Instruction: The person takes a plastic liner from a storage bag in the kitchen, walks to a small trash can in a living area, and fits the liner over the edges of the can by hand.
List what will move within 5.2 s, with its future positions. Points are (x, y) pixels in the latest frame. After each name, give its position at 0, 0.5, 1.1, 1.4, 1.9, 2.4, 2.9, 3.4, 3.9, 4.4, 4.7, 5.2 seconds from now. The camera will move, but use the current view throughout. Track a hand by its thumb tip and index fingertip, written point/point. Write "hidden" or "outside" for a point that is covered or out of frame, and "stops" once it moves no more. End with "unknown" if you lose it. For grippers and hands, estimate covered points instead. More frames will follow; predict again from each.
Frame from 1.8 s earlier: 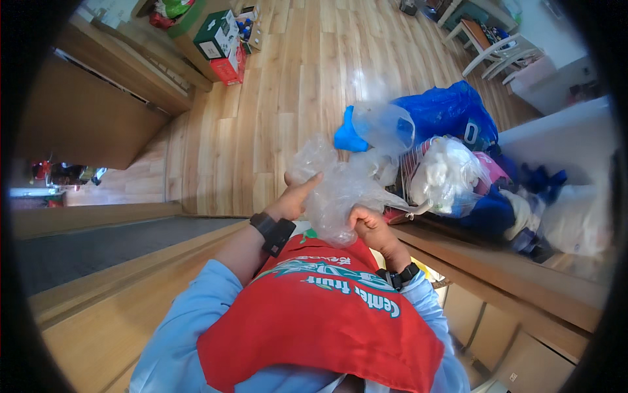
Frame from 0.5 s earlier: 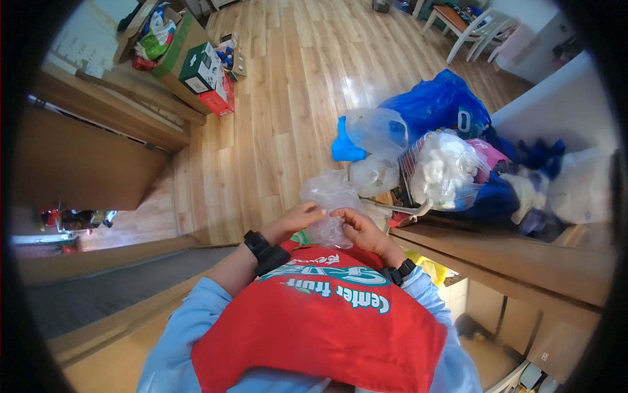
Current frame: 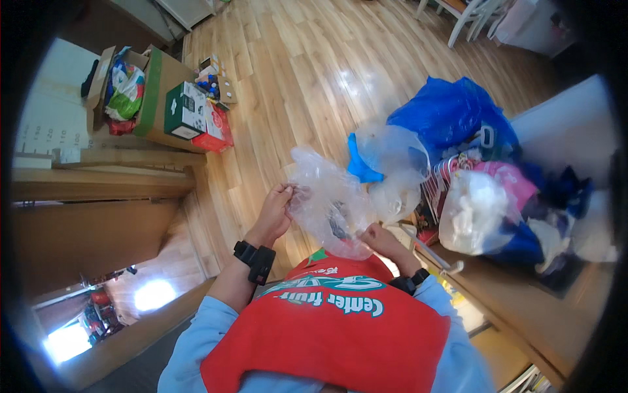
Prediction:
clear plastic bag: (329, 203) (309, 122) (306, 36) (324, 14) outside outside outside outside outside outside outside outside
left hand: (291, 190)/(298, 186) (241, 127)/(246, 122) (283, 10)/(285, 13) outside outside outside outside outside outside outside outside outside
right hand: (359, 235)/(367, 237) (378, 132)/(377, 130) (345, 64)/(347, 79) (354, 49)/(356, 54) outside outside outside outside outside outside outside outside

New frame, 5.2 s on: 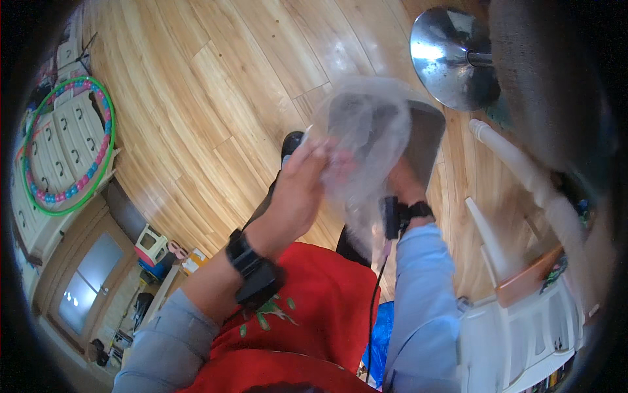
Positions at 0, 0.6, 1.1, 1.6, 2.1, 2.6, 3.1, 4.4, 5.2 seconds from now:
clear plastic bag: (361, 147) (378, 159) (382, 149) (378, 148) (382, 158) (373, 159) (375, 153) (384, 138) (383, 130)
left hand: (322, 148)/(338, 144) (349, 149)/(355, 138) (326, 110)/(318, 89) (317, 103)/(308, 107) (329, 155)/(330, 123) (318, 191)/(323, 190) (312, 167)/(317, 165) (333, 152)/(307, 117) (330, 164)/(310, 125)
right hand: (378, 154)/(386, 136) (383, 219)/(400, 187) (468, 155)/(471, 139) (439, 133)/(432, 126) (429, 214)/(417, 196) (404, 235)/(399, 224) (413, 216)/(411, 208) (384, 164)/(390, 142) (380, 111)/(384, 109)

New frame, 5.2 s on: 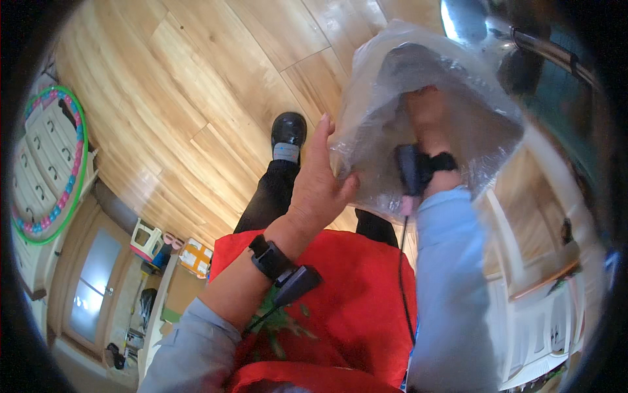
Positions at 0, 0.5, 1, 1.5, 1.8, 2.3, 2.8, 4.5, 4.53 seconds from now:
clear plastic bag: (422, 123) (412, 113) (436, 129) stops
left hand: (353, 176)/(324, 119) (345, 177)/(309, 120) (269, 259)/(269, 213) (143, 251)/(135, 231) (210, 290)/(202, 289) (344, 317)/(351, 313) (409, 343)/(410, 339) (344, 363)/(345, 361) (345, 363)/(345, 361)
right hand: (411, 89)/(415, 87) (393, 111)/(395, 106) (379, 324)/(382, 316) (305, 338)/(305, 332) (290, 343)/(290, 339) (275, 338)/(275, 334) (278, 346)/(278, 342) (303, 347)/(303, 344) (305, 348)/(305, 345)

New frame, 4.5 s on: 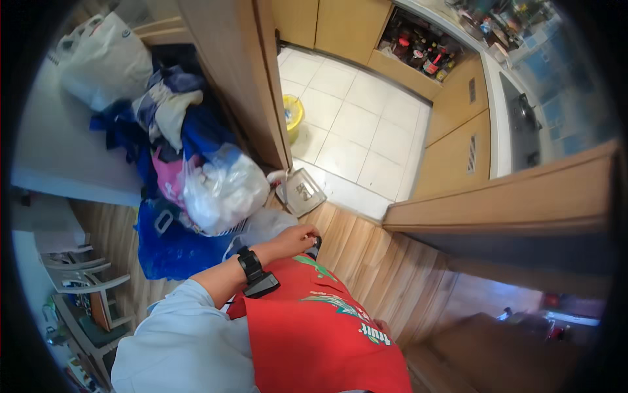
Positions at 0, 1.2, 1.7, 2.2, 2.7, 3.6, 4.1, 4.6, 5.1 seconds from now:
white plastic bag with handles: hidden (229, 102) (229, 102) (224, 101) (297, 40) (355, 44) (346, 83) (397, 175) (387, 216)
left hand: (313, 242)/(315, 235) (332, 101)/(331, 103) (266, 112)/(267, 116) (234, 104)/(229, 111) (286, 50)/(285, 51) (368, 64)/(338, 72) (339, 142)/(333, 138) (413, 141)/(396, 132) (402, 247)/(372, 235)
right hand: (372, 325)/(372, 322) (428, 133)/(426, 133) (418, 125)/(418, 129) (393, 90)/(392, 93) (320, 41)/(310, 25) (357, 18)/(348, 23) (345, 44)/(340, 47) (345, 141)/(320, 135) (346, 189)/(334, 199)

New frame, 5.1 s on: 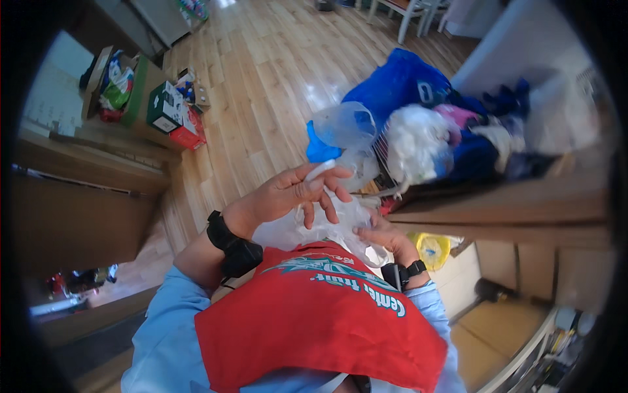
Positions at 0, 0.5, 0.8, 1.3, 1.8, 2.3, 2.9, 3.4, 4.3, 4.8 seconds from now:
white plastic bag with handles: (319, 224) (257, 158) (243, 67) (277, 59) (277, 5) outside outside outside outside outside
left hand: (315, 178)/(341, 173) (214, 167)/(212, 158) (189, 74)/(177, 62) (243, 56)/(233, 48) (248, 10)/(242, 2) outside outside outside outside outside
right hand: (359, 223)/(356, 211) (317, 134)/(314, 129) (317, 60)/(312, 52) (317, 50)/(317, 51) outside outside outside outside outside outside

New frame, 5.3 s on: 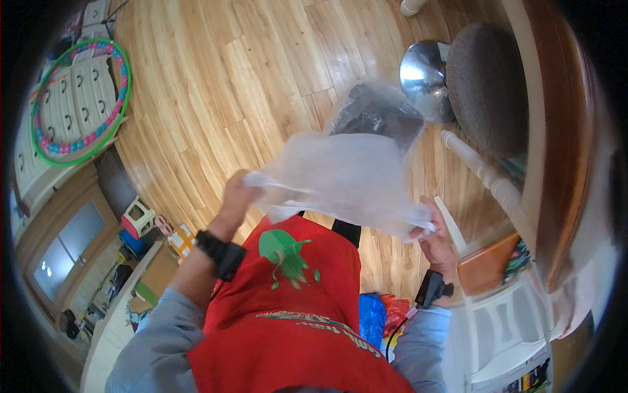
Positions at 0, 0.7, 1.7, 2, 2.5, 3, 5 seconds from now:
clear plastic bag: (378, 113) (378, 113) (370, 129) (358, 153) (354, 229) (381, 258) hidden
white plastic bag with handles: (339, 182) (249, 169) (249, 144) (249, 134) (312, 136) (398, 159) (361, 145)
left hand: (257, 183)/(257, 177) (225, 194)/(225, 199) (213, 181)/(219, 186) (212, 167)/(217, 166) (249, 181)/(252, 163) (351, 201)/(360, 190) (310, 167)/(317, 157)
right hand: (424, 226)/(424, 200) (406, 164)/(416, 167) (387, 159)/(387, 155) (381, 196)/(370, 190) (370, 257)/(361, 258) (378, 299)/(379, 294) (393, 172)/(393, 171)

